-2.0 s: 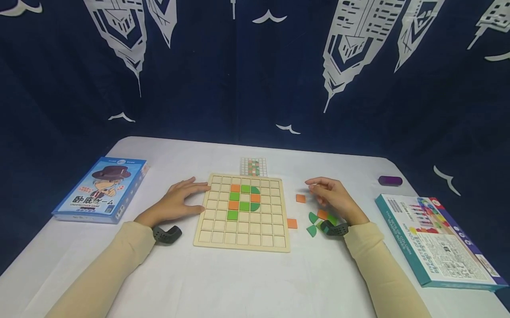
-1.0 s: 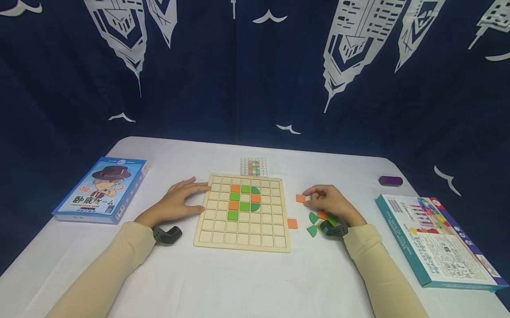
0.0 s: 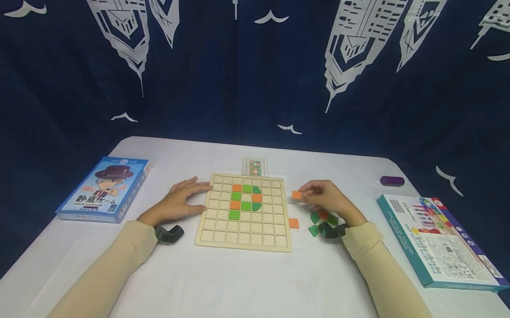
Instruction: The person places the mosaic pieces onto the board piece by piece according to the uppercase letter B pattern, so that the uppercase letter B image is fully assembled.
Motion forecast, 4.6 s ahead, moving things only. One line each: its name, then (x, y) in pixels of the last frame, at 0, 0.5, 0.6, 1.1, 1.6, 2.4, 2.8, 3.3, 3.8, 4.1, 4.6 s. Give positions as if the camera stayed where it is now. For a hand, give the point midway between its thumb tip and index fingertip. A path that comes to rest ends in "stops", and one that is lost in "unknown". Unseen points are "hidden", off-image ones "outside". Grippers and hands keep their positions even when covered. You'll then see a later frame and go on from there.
orange square tile: (297, 195) (282, 197) (278, 200) (258, 206) (248, 214) stops
right hand: (305, 196) (291, 199) (287, 201) (267, 208) (258, 216) (255, 217) (265, 215) (288, 217) (299, 217) (301, 219) (303, 224)

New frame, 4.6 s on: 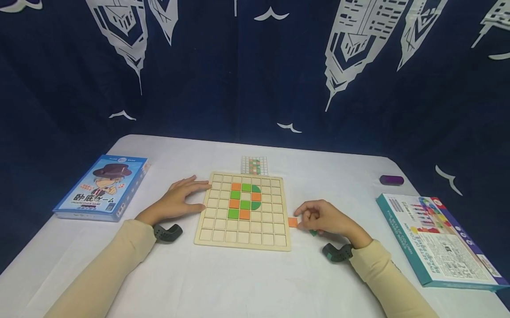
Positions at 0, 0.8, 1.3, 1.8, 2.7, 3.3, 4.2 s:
orange square tile: (292, 223) (294, 219) (290, 216) (272, 222) (240, 229) (232, 225) (232, 225)
right hand: (302, 223) (304, 223) (300, 219) (283, 226) (251, 231) (243, 227) (242, 227)

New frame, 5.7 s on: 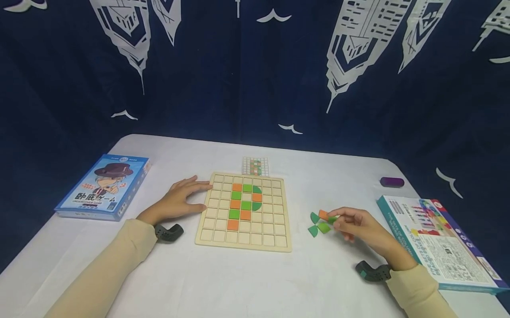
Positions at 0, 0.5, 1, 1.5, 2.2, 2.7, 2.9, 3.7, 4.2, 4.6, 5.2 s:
light green square tile: (324, 227) (324, 227) (324, 228) (323, 228) (316, 224) (292, 227) (282, 228) (252, 230) (237, 235) (232, 236) (232, 236)
right hand: (335, 222) (337, 223) (333, 227) (333, 229) (324, 226) (303, 230) (294, 231) (262, 233) (248, 237) (243, 238) (243, 238)

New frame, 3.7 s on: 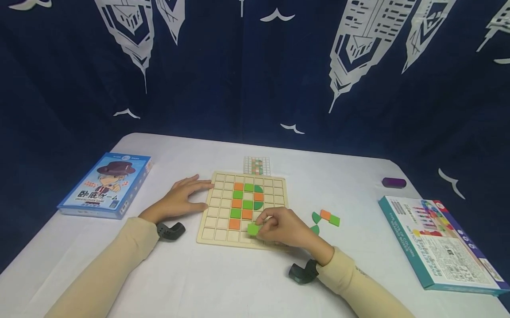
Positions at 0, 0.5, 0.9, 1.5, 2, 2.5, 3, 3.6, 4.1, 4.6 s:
light green square tile: (253, 230) (239, 234) (233, 235) stops
right hand: (264, 233) (250, 237) (245, 237) (244, 237) (261, 229) (296, 215) (327, 208) (335, 209) (333, 216) (336, 213)

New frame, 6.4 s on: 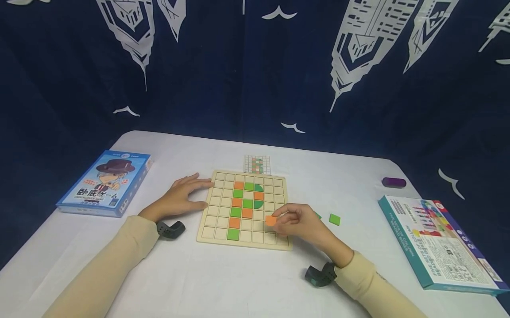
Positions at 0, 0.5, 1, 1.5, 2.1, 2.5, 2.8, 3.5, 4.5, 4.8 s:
orange square tile: (271, 221) (256, 228) (249, 234) stops
right hand: (279, 224) (265, 231) (256, 236) (255, 237) (256, 235) (276, 222) (298, 212) (325, 205) (319, 219) (322, 218)

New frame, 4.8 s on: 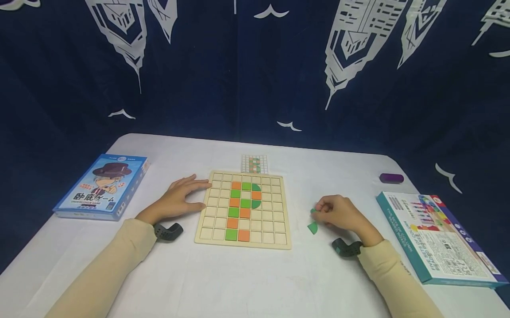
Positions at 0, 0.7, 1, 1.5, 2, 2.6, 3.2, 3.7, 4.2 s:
dark green quarter-circle tile: (314, 213) (312, 210) (302, 210) (283, 213) (268, 213) (257, 213) stops
right hand: (320, 216) (318, 211) (308, 211) (289, 212) (275, 212) (263, 211) (263, 214) (265, 214) (277, 210)

